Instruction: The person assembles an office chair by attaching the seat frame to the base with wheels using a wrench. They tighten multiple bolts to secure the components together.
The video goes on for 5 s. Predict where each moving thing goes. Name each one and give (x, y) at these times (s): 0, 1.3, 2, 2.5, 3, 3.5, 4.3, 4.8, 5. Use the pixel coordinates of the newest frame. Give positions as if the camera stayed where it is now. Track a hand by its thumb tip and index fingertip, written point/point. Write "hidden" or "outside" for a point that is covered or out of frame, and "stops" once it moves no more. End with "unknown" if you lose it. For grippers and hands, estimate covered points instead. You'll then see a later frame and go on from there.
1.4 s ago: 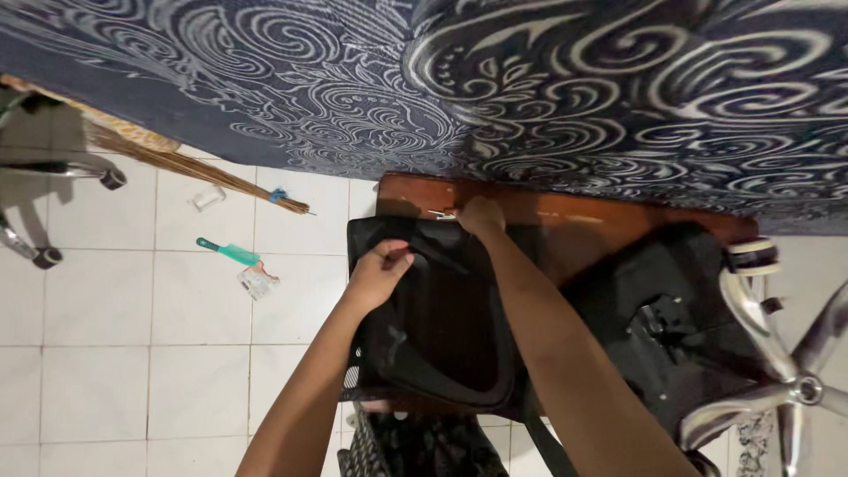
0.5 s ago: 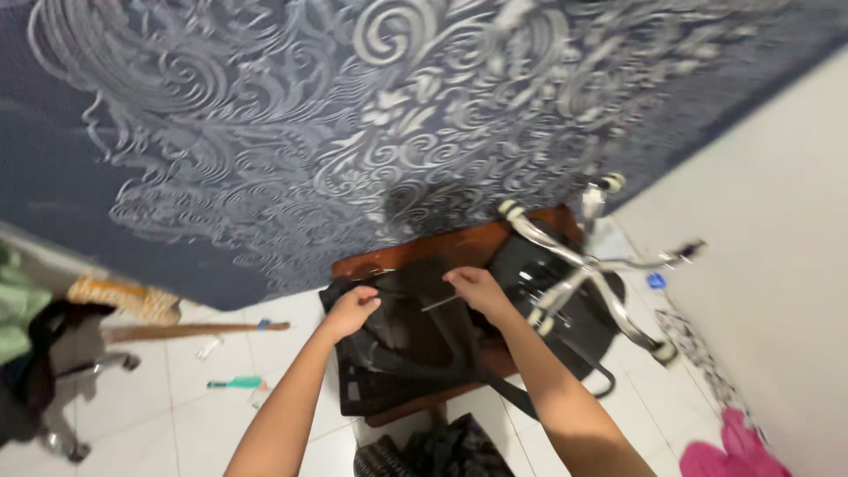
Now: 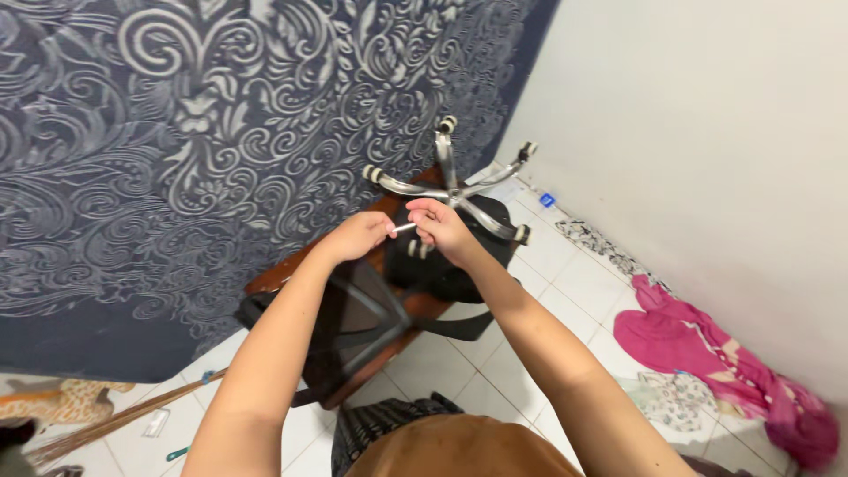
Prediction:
black plastic loop armrest: (448, 313) (474, 282) (473, 269) (494, 281) (470, 298) (426, 303) (402, 208) (406, 171) (396, 170)
metal hex wrench: (405, 228) (542, 273) hidden hidden (546, 251) (537, 183) (497, 98) (514, 75) (512, 64)
left hand: (390, 229)/(392, 238) (472, 304)/(457, 308) (462, 301)/(449, 309) (478, 313)/(466, 316) (442, 340)/(438, 342) (357, 397)/(342, 409) (343, 282)/(316, 277) (310, 203)/(322, 194) (343, 167)/(350, 167)
right hand: (417, 216)/(410, 210) (540, 275)/(545, 275) (531, 250)/(531, 248) (560, 267)/(564, 264) (551, 281)/(557, 273) (540, 236)/(536, 215) (500, 162)/(497, 137) (521, 119)/(510, 86) (534, 46)/(531, 55)

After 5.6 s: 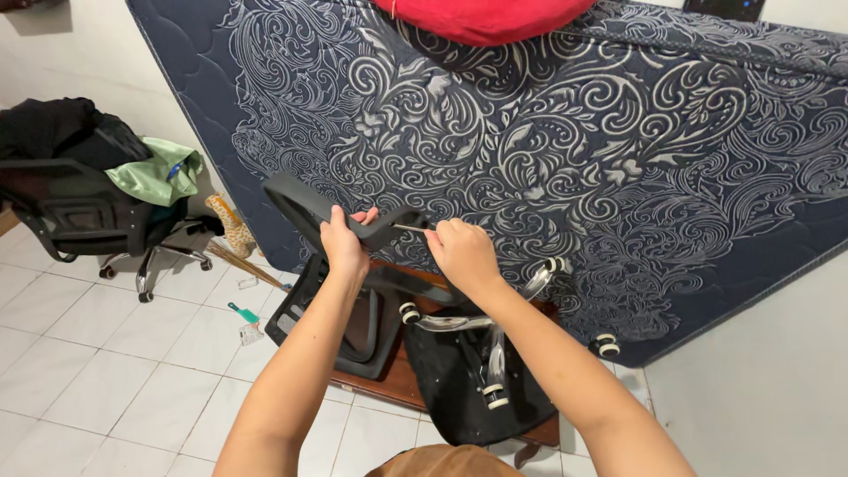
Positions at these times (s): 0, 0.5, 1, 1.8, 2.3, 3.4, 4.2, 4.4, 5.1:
black plastic loop armrest: (368, 241) (336, 224) (324, 212) (314, 209) (312, 202) (300, 207) (294, 213) (301, 215) (308, 249)
metal hex wrench: (412, 228) (393, 227) (384, 235) (377, 232) (377, 226) (370, 224) (366, 223) (380, 221) (419, 216)
left hand: (334, 207)/(342, 211) (322, 202)/(329, 205) (321, 192)/(329, 198) (317, 189)/(324, 197) (315, 187)/(323, 194) (292, 187)/(301, 193) (280, 188)/(286, 192) (305, 190)/(312, 197) (249, 209)/(264, 216)
right hand: (427, 234)/(443, 244) (410, 227)/(422, 242) (394, 250)/(390, 255) (383, 240)/(390, 245) (378, 231)/(386, 243) (382, 231)/(392, 244) (383, 236)/(392, 243) (362, 234)/(373, 240) (439, 229)/(432, 239)

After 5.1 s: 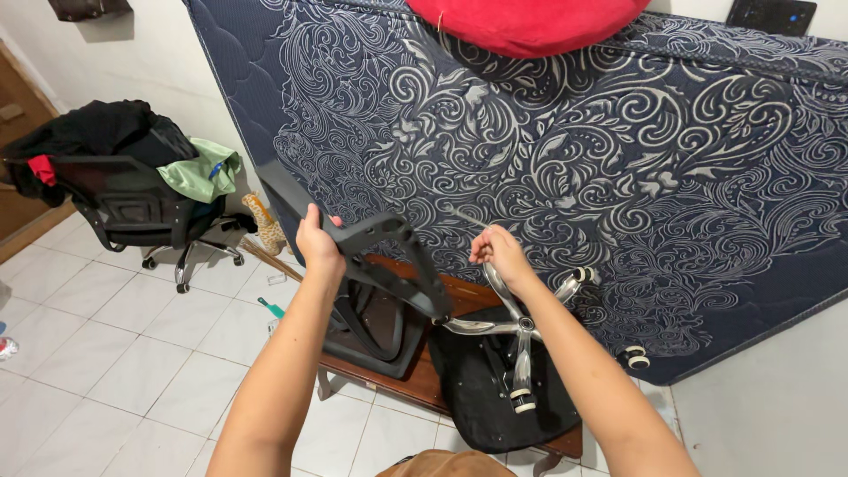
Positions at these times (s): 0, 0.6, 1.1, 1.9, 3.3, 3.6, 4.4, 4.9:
black plastic loop armrest: (360, 246) (377, 246) (397, 246) (390, 283) (376, 263) (380, 255) (382, 251) (381, 230)
metal hex wrench: (469, 219) (459, 238) (451, 195) (454, 227) (429, 232) (435, 223) (435, 221) (438, 211)
left hand: (309, 205)/(321, 213) (301, 221)/(325, 221) (334, 229)/(294, 217) (394, 265)/(377, 269) (402, 265)/(375, 264) (404, 257)/(377, 255) (404, 253)/(378, 249) (403, 239)/(375, 235)
right hand: (488, 232)/(480, 241) (460, 261)/(472, 266) (452, 220)/(472, 219) (477, 224)/(488, 240) (438, 242)/(448, 251) (440, 232)/(449, 245) (441, 232)/(450, 247) (452, 226)/(457, 245)

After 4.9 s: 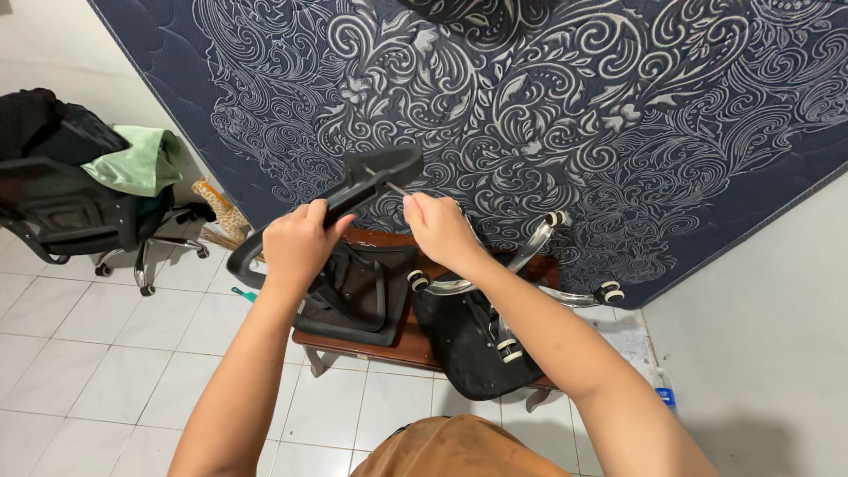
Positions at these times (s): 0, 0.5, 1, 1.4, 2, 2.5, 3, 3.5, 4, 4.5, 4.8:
black plastic loop armrest: (329, 212) (338, 214) (335, 218) (322, 235) (359, 236) (356, 223) (378, 224) (384, 225) (388, 213) (368, 189) (365, 182)
metal hex wrench: (388, 183) (386, 182) (390, 182) (433, 183) (428, 172) (425, 163) (412, 174) (424, 181) (397, 219) (395, 211) (392, 206)
left hand: (355, 218)/(323, 218) (367, 225)/(338, 222) (362, 222)/(331, 220) (312, 216)/(291, 223) (296, 226)/(300, 244) (237, 236)/(271, 199) (339, 258)/(330, 239) (366, 256)/(353, 247) (375, 251)/(356, 236) (380, 242)/(358, 234) (372, 239)/(350, 230)
right hand: (405, 197)/(414, 216) (411, 193)/(413, 213) (404, 195)/(413, 210) (459, 193)/(463, 213) (425, 227)/(443, 201) (422, 223)/(452, 199) (429, 219)/(439, 197) (440, 195)/(449, 193) (417, 233)/(431, 241) (400, 220)/(411, 228) (397, 216)/(410, 225)

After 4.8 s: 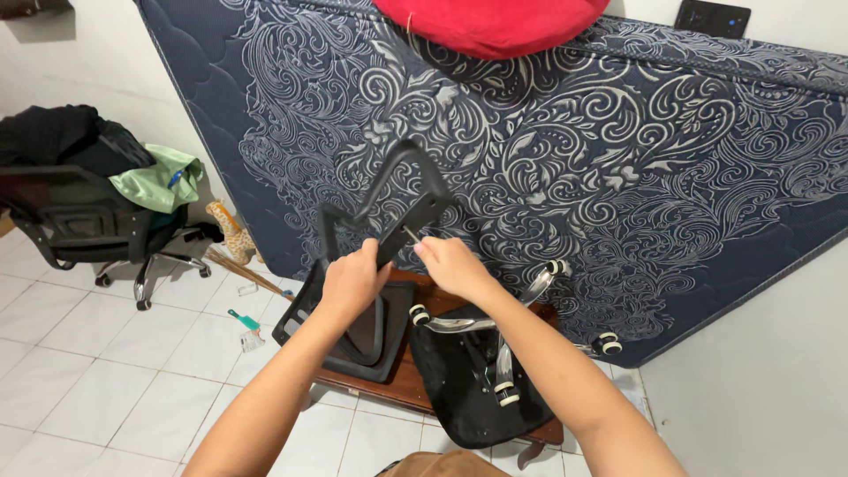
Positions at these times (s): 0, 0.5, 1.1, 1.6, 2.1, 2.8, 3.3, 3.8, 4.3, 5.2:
black plastic loop armrest: (390, 212) (395, 215) (402, 216) (406, 216) (406, 225) (382, 231) (389, 259) (391, 248) (389, 251) (396, 233)
metal hex wrench: (412, 236) hidden hidden hidden hidden (424, 243) (435, 229) (425, 236) (430, 218) (440, 233)
left hand: (390, 265)/(372, 254) (392, 270)/(374, 259) (395, 268)/(378, 250) (396, 270)/(379, 254) (396, 272)/(378, 255) (365, 268)/(350, 257) (369, 290)/(357, 277) (375, 286)/(358, 271) (384, 292)/(366, 276) (388, 288)/(370, 273)
right hand: (417, 245)/(426, 255) (407, 236)/(418, 250) (406, 240)/(417, 251) (409, 238)/(420, 250) (408, 247)/(420, 258) (447, 233)/(453, 247) (458, 227)/(468, 244) (432, 250)/(445, 259) (426, 231)/(439, 240) (441, 240)/(453, 250)

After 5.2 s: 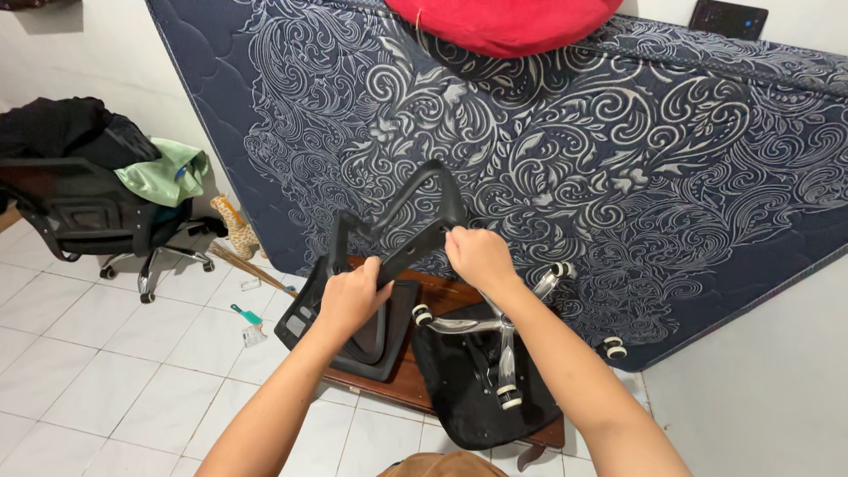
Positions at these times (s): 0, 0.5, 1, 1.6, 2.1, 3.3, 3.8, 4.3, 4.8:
black plastic loop armrest: (401, 228) (376, 230) (378, 233) (382, 245) (348, 286) (349, 292) (351, 296) (343, 287) (360, 290)
metal hex wrench: (447, 229) (442, 236) hidden hidden hidden hidden (380, 293) (391, 305) (493, 328)
left hand: (392, 283)/(375, 267) (379, 270)/(361, 256) (317, 265)/(320, 269) (321, 295)/(321, 292) (298, 313)/(300, 316) (334, 330)/(328, 339) (334, 331)/(314, 326) (334, 326)/(304, 313) (379, 335)/(361, 328)
right hand: (447, 236)/(459, 246) (461, 253)/(470, 259) (488, 235)/(487, 247) (438, 255)/(460, 253) (392, 292)/(408, 286) (370, 302)/(382, 297) (373, 297)/(379, 294) (388, 307)/(397, 310) (507, 334)/(494, 344)

